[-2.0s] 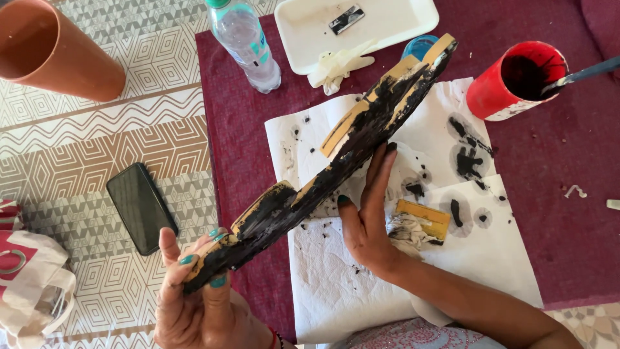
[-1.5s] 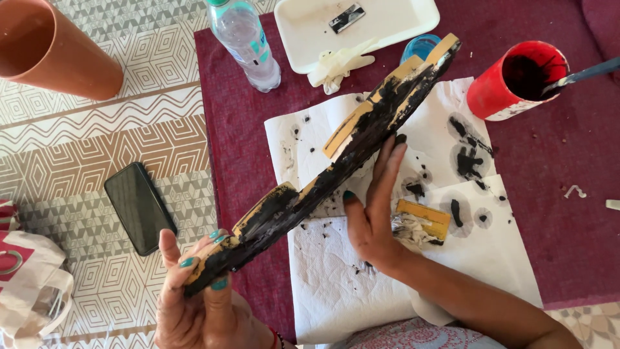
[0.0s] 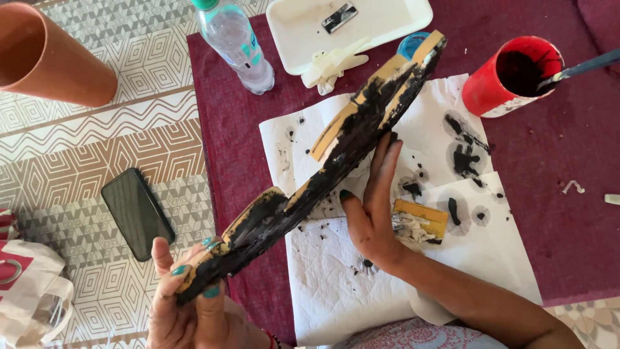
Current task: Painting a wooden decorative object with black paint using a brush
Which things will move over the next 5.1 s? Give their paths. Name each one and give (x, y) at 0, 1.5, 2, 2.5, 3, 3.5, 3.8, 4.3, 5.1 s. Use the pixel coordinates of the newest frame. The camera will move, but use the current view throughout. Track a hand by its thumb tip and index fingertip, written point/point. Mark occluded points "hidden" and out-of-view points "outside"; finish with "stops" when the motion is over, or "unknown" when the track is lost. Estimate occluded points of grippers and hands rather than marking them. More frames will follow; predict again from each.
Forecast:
left hand: (204, 278)/(184, 279) (202, 283)/(175, 282) (201, 281)/(174, 279) (203, 281)/(176, 279) (200, 286)/(173, 282) (200, 284)/(169, 282) (202, 283)/(175, 280) (200, 285)/(172, 280) (199, 285)/(169, 284)
right hand: (352, 196)/(399, 143) (408, 144)/(411, 147) (418, 155)/(425, 164) (421, 144)/(432, 154) (430, 150)/(403, 133) (437, 152)/(420, 150) (457, 134)/(412, 136) (435, 141)/(438, 154) (447, 134)/(441, 139)

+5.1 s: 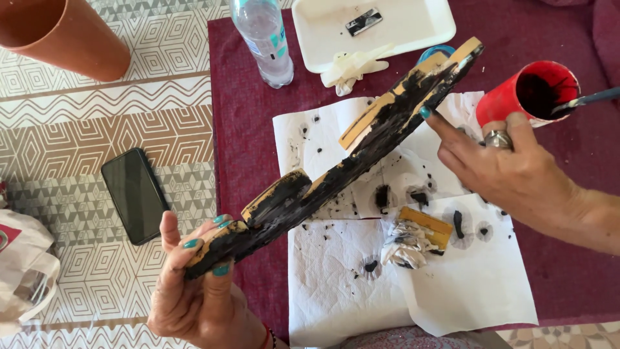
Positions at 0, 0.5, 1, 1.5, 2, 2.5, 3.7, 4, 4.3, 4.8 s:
left hand: (220, 259)/(191, 255) (220, 256)/(193, 250) (213, 249)/(185, 246) (207, 255)/(178, 250) (210, 253)/(186, 250) (216, 253)/(190, 247) (218, 248)/(200, 243) (219, 249)/(198, 240) (220, 252)/(199, 246) (222, 252)/(198, 246)
right hand: (472, 137)/(464, 143) (486, 131)/(431, 134) (420, 180)/(456, 130) (395, 165)/(456, 126) (392, 164)/(458, 121) (400, 173)/(464, 123) (398, 177)/(406, 156) (397, 183)/(400, 164) (413, 179)/(428, 163) (426, 147)/(428, 148)

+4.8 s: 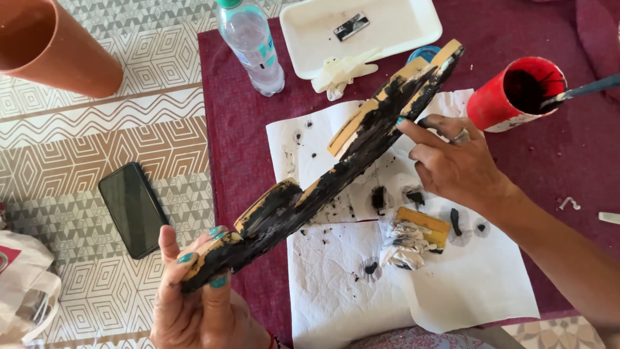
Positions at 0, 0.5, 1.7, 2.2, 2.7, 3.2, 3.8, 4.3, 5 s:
right hand: (418, 151)/(419, 153) (441, 155)/(451, 160) (466, 135)/(420, 136) (465, 141)/(422, 132) (460, 158)/(413, 146) (453, 137)/(457, 166) (450, 152)/(462, 170) (406, 193)/(418, 170) (372, 211)/(387, 196)

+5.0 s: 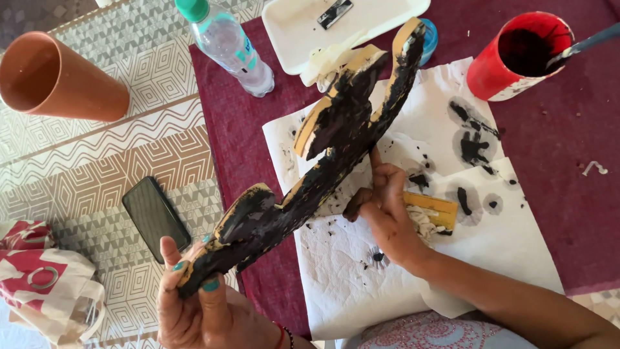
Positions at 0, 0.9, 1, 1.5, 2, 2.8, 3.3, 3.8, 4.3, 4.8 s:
black-painted wooden cutout decoration: (318, 182) (316, 184) (317, 184) (297, 188) (285, 192) (289, 191) (294, 190) (318, 183) (301, 193) (285, 196)
right hand: (363, 204)/(374, 188) (341, 251)/(356, 220) (349, 253)/(360, 219) (462, 128)/(487, 130) (445, 86)/(433, 95) (447, 89)/(397, 100) (441, 109)/(430, 109) (438, 122)/(430, 48) (456, 123)/(442, 75) (443, 106)/(401, 87)

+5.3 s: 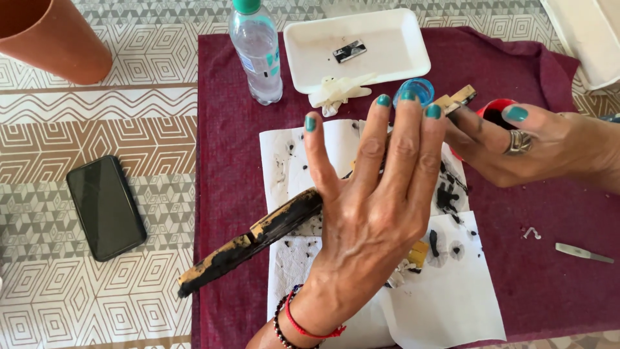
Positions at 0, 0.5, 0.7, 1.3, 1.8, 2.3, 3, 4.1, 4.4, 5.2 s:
black-painted wooden cutout decoration: (329, 194) (327, 195) (328, 195) (329, 198) (326, 196) (328, 194) (327, 197) (372, 199) (374, 197) (398, 202)
left hand: (433, 147)/(436, 118) (422, 148)/(433, 122) (428, 147)/(436, 119) (431, 147)/(436, 124) (435, 140)/(433, 122) (437, 137)/(438, 118) (431, 144)/(437, 117) (445, 136)/(458, 125) (428, 131)/(441, 114) (425, 140)/(449, 109)
right hand: (459, 149)/(445, 113) (502, 133)/(484, 102) (456, 157)/(451, 117) (449, 134)/(451, 112) (451, 148)/(444, 117) (426, 164)/(440, 126) (420, 153)/(430, 118) (467, 172)/(454, 131) (493, 164)/(473, 132) (447, 179)/(432, 149)

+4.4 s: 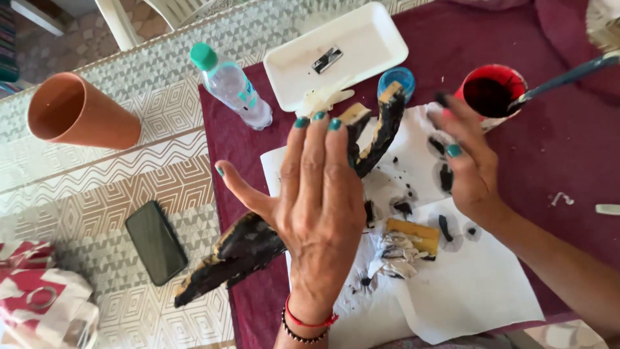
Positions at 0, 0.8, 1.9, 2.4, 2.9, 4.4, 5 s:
black-painted wooden cutout decoration: (300, 213) (317, 215) (313, 211) (311, 210) (311, 212) stops
left hand: (341, 145)/(343, 130) (336, 155)/(345, 126) (345, 147)/(347, 123) (343, 142)/(352, 127) (359, 146)/(359, 132) (367, 145)/(339, 102) (440, 309)/outside
right hand: (453, 147)/(429, 120) (419, 169)/(402, 142) (385, 195)/(368, 154) (402, 188)/(395, 182) (391, 196)/(393, 193) (336, 170)/(345, 164) (315, 207)/(361, 147)

